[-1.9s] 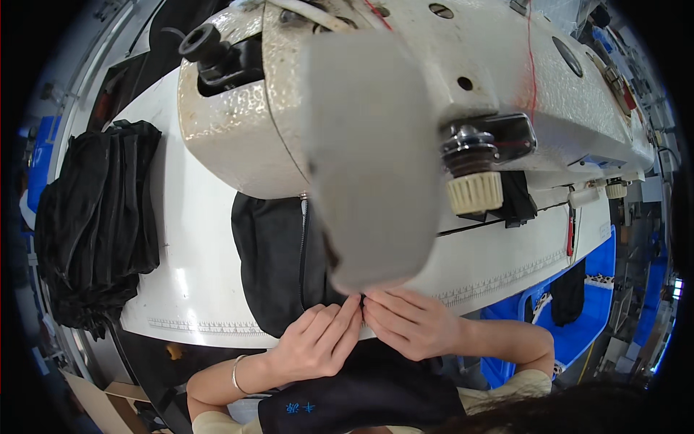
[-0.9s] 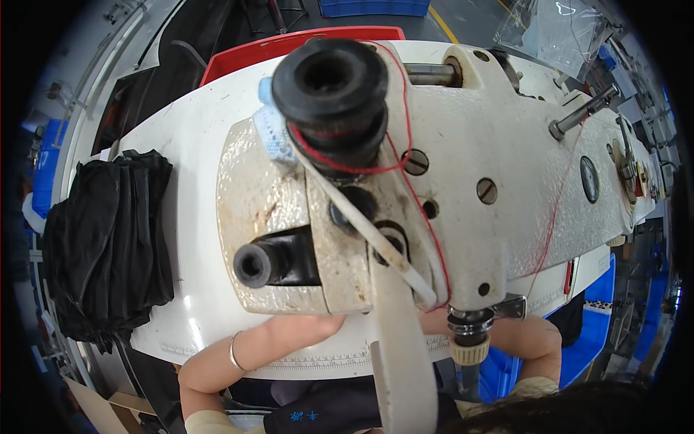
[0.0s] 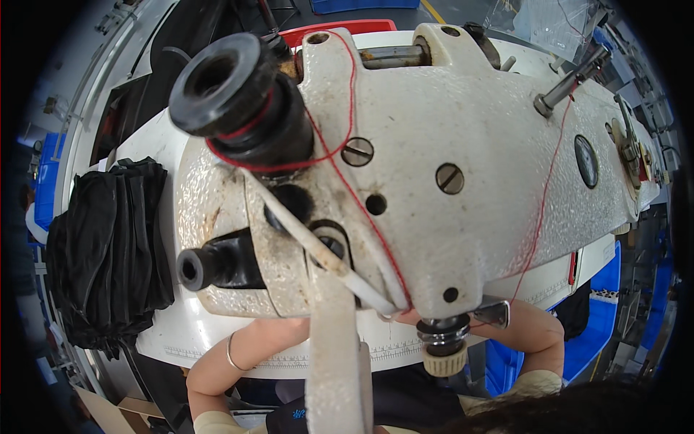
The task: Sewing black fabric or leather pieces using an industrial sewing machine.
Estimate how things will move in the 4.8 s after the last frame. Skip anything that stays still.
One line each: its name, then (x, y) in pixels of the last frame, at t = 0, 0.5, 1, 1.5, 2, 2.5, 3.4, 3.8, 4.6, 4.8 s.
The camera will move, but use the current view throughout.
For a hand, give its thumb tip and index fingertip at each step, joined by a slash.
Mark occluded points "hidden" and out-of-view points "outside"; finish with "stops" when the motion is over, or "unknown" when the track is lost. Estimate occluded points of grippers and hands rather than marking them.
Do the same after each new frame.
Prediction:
black fabric pouch: hidden hidden hidden (271, 292) hidden hidden (233, 198) (259, 182) (571, 357) (526, 336)
left hand: (331, 310)/(344, 288) (328, 307)/(342, 284) (328, 304)/(350, 281) (329, 299)/(347, 283) (326, 302)/(346, 283) (325, 298)/(349, 280) (332, 269)/(334, 256) (330, 257)/(335, 244) (369, 384)/(387, 352) (374, 349)/(392, 317)
right hand: (394, 295)/(396, 291) (392, 294)/(395, 293) (387, 291)/(390, 287) (387, 263)/(388, 254) (387, 286)/(383, 276) (386, 287)/(381, 276) (387, 278)/(381, 267) (374, 271)/(376, 259) (563, 373)/(583, 344) (534, 349)/(550, 325)

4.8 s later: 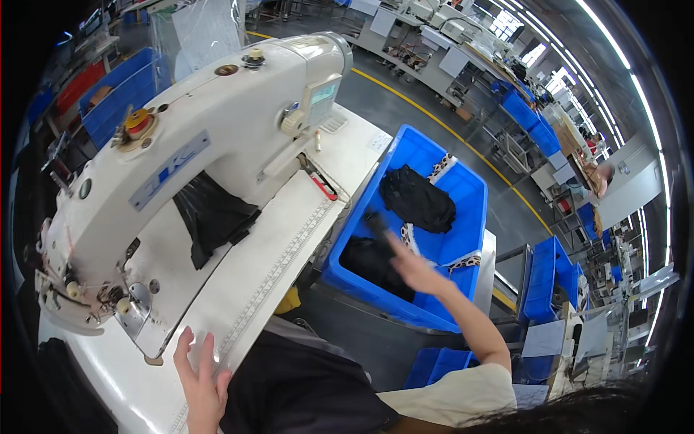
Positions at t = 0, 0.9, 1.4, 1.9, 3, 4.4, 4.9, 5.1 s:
black fabric pouch: hidden hidden hidden hidden (138, 414) (148, 361) (125, 349) (125, 349)
right hand: (393, 267)/(386, 239) (195, 373)/(165, 365) unknown

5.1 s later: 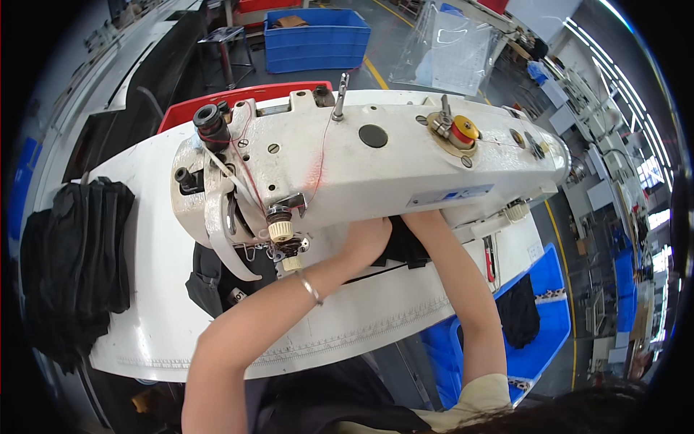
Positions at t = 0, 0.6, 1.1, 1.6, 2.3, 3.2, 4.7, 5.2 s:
black fabric pouch: (228, 278) (228, 278) (228, 278) (228, 278) (228, 278) (176, 247) hidden hidden
black zipper strip: (395, 237) (383, 376) (271, 382) (277, 395) (294, 413) (296, 355) (289, 340) (289, 340)
left hand: (382, 212)/(384, 196) (396, 348)/(403, 343) (272, 392)/(259, 374) (265, 392)/(261, 390) outside (249, 288)/(252, 278) (252, 293)/(264, 278) (263, 298)/(270, 277)
right hand: (401, 187)/(396, 175) (409, 377)/(392, 359) (289, 394)/(278, 371) (292, 392)/(288, 391) (312, 429)/(297, 413) (314, 294)/(314, 288) (282, 329)/(279, 316) (285, 324)/(283, 311)

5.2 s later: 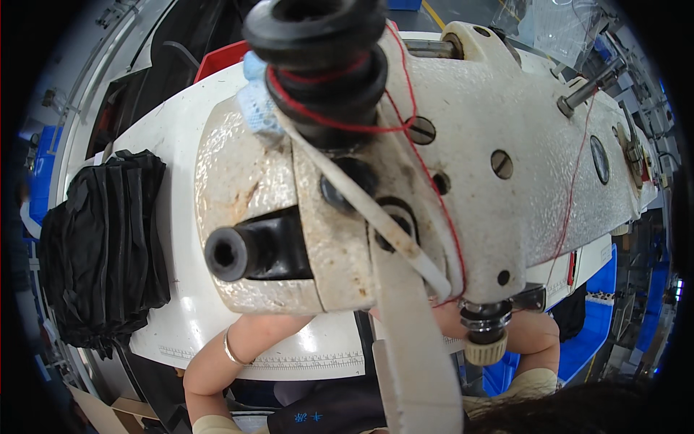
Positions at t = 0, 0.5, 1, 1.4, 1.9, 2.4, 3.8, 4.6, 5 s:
black fabric pouch: hidden hidden (222, 246) (215, 233) (229, 234) (276, 272) (264, 304) (289, 276) (299, 318)
black zipper strip: (364, 339) (366, 339) (364, 328) (366, 328) (366, 319) (367, 328) hidden (360, 308) (373, 329)
left hand: (335, 287)/(346, 264) (321, 296)/(335, 279) (328, 291)/(345, 272) (323, 279)/(340, 259) (328, 278)/(338, 259) (333, 298)/(335, 292) (323, 316)/(340, 294) (331, 338)/(335, 329) (334, 368)/(329, 363)
right hand: (360, 319)/(357, 301) (367, 318)/(369, 307) (358, 297)/(358, 270) (371, 300)/(365, 277) (394, 277)/(382, 267) (385, 294)/(364, 283) (388, 321)/(378, 304) (378, 349)/(358, 347) (374, 388)/(363, 364)

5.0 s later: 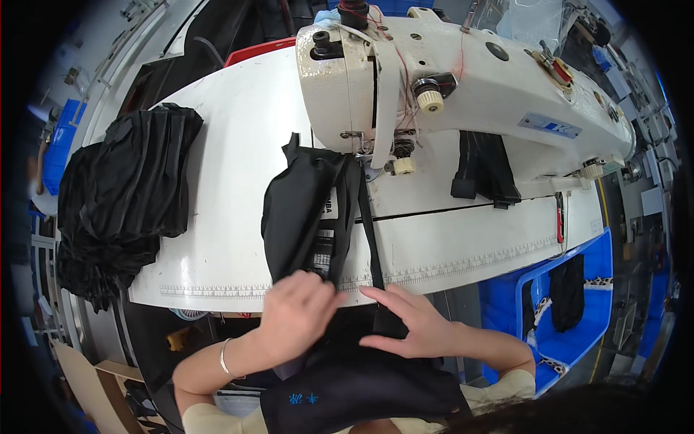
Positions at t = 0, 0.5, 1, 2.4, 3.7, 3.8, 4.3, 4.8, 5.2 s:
black fabric pouch: (309, 217) (287, 183) (311, 225) (307, 235) hidden hidden hidden (265, 117) (292, 114)
black zipper strip: (373, 250) (363, 230) (367, 245) (369, 249) (395, 284) (393, 282) (398, 260) stops
left hand: (334, 296)/(330, 284) (254, 150)/(264, 150) (341, 306)/(355, 285) (349, 303)/(362, 281) (329, 237)/(340, 218) (332, 235)/(343, 215) (328, 238)/(348, 215) (330, 212)/(344, 197) (335, 191)/(334, 170)
right hand: (372, 318)/(362, 285) (382, 315)/(374, 295) (387, 321)/(378, 299) (387, 324)/(378, 305) (391, 245)/(391, 239) (391, 246)/(395, 243) (393, 200)/(386, 199) (384, 225)/(379, 213) (382, 202)/(363, 188)

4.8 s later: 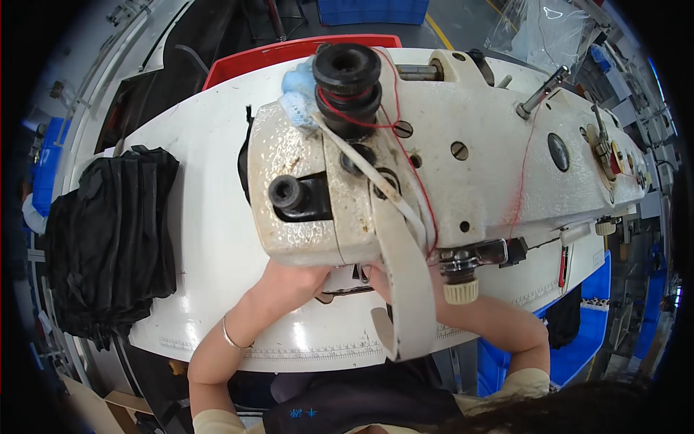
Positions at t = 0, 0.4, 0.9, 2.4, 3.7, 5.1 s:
black fabric pouch: (245, 165) (275, 160) (261, 278) (241, 234) (273, 241) (250, 234)
black zipper strip: (396, 318) (397, 316) (365, 332) (346, 315) (361, 328) (360, 292)
left hand: (324, 271)/(339, 257) (328, 249)/(327, 226) (305, 295)/(312, 284) (338, 217)/(340, 181) (218, 292)/(242, 279) (323, 259)/(332, 239)
right hand: (382, 282)/(376, 271) (380, 260)/(359, 247) (354, 324)/(359, 325) (378, 286)/(362, 273) (288, 250)/(292, 238) (368, 343)/(350, 319)

